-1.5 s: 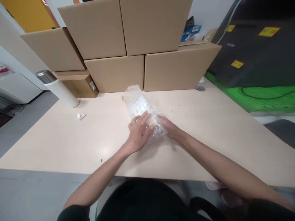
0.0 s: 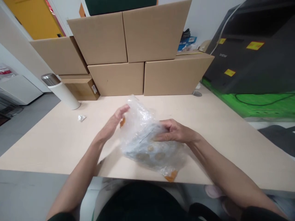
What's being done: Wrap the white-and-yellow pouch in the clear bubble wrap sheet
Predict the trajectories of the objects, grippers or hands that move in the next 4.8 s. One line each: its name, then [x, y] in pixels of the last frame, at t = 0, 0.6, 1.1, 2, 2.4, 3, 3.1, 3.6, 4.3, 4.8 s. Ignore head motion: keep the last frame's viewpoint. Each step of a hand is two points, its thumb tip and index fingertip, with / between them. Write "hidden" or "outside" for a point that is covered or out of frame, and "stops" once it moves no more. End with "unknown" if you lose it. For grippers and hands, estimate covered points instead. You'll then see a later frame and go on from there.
white-and-yellow pouch: [151, 149] [138, 157] [140, 147] [144, 124] [143, 125] stops
clear bubble wrap sheet: [148, 140] [135, 149] [141, 147] [145, 129] stops
left hand: [119, 113]/[129, 105] [131, 146]/[133, 110] unknown
right hand: [157, 140]/[151, 135] [161, 159]/[148, 166] [150, 135]/[152, 130] [151, 114]/[156, 113] [145, 128]/[148, 111] unknown

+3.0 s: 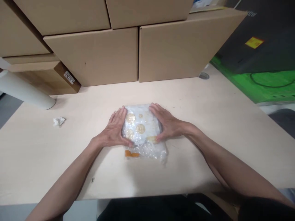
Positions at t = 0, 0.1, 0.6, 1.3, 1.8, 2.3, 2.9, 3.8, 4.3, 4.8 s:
white-and-yellow pouch: [141, 126] [141, 126] [141, 126] [142, 124] [141, 124] [141, 125] [141, 126] [143, 140] [135, 141] [122, 130]
clear bubble wrap sheet: [144, 132] [144, 132] [143, 131] [143, 131] [142, 130] [141, 131] [140, 136] [143, 149] [153, 143] [149, 131]
left hand: [133, 147]/[127, 108] [131, 147]/[127, 109] [132, 146]/[128, 109] [130, 145]/[129, 110] [130, 146]/[127, 110] [131, 144]/[126, 110] [119, 120]/[120, 120] [134, 132]/[126, 108] [144, 163]/[138, 131] [122, 155]/[116, 134]

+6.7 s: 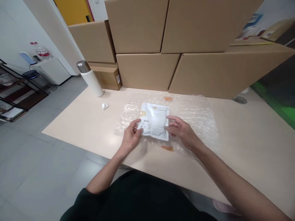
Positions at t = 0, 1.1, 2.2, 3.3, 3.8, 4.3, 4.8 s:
white-and-yellow pouch: [154, 121] [135, 118] [158, 124] [187, 125] [189, 149] [178, 137] [169, 124]
clear bubble wrap sheet: [171, 122] [169, 121] [180, 121] [192, 120] [188, 134] [181, 142] [170, 128]
left hand: [142, 129]/[141, 121] [127, 121]/[124, 121] [152, 125]/[142, 113] [203, 152]/[204, 138] [187, 123]/[189, 107] [160, 116]/[171, 118] unknown
right hand: [164, 127]/[165, 119] [131, 123]/[131, 122] [163, 122]/[159, 123] [197, 112]/[203, 117] [198, 124]/[192, 117] [192, 110]/[197, 109] [176, 107]/[178, 107]

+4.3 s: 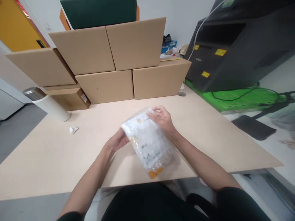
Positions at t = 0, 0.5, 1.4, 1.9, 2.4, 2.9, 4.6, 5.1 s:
white-and-yellow pouch: [147, 139] [143, 129] [142, 129] [141, 128] [142, 127] [145, 126] [124, 136] [122, 141]
clear bubble wrap sheet: [149, 142] [145, 132] [145, 132] [144, 130] [144, 130] [145, 129] [144, 134] [131, 135]
right hand: [147, 114]/[153, 111] [143, 113]/[145, 112] [143, 128]/[143, 112] [149, 138]/[146, 113] [148, 139]/[147, 114] [147, 138]/[147, 114] [162, 109]/[161, 108] [159, 118]/[164, 112]

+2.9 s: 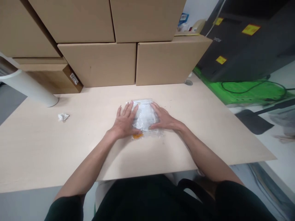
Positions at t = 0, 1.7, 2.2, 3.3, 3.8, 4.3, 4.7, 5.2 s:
white-and-yellow pouch: [145, 116] [122, 127] [120, 132] [97, 129] [94, 133] [92, 134] [101, 133] [119, 125]
clear bubble wrap sheet: [146, 120] [146, 126] [130, 125] [137, 126] [135, 126] [133, 125] [129, 127] [133, 117]
left hand: [140, 132]/[136, 107] [112, 145]/[114, 134] [77, 152]/[56, 145] [77, 137]/[78, 140] [75, 142]/[75, 147] [74, 142]/[73, 145] [95, 139]/[98, 137] [134, 138]/[131, 132]
right hand: [148, 129]/[149, 103] [170, 98]/[166, 97] [164, 108]/[169, 101] [163, 112]/[169, 102] [157, 103]/[159, 94] [94, 149]/[90, 138] [107, 135]/[98, 136] [127, 130]/[125, 123]

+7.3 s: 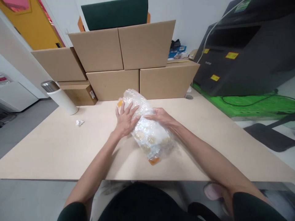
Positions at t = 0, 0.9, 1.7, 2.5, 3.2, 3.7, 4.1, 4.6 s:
white-and-yellow pouch: [151, 135] [142, 128] [142, 127] [141, 129] [140, 127] [138, 126] [140, 128] [136, 129]
clear bubble wrap sheet: [147, 127] [144, 131] [144, 131] [143, 131] [141, 130] [140, 129] [142, 130] [137, 128]
right hand: [144, 115]/[146, 113] [143, 110]/[144, 110] [146, 136]/[143, 114] [152, 144]/[149, 118] [142, 140]/[139, 116] [142, 137]/[143, 114] [146, 121]/[150, 114] [149, 121]/[150, 116]

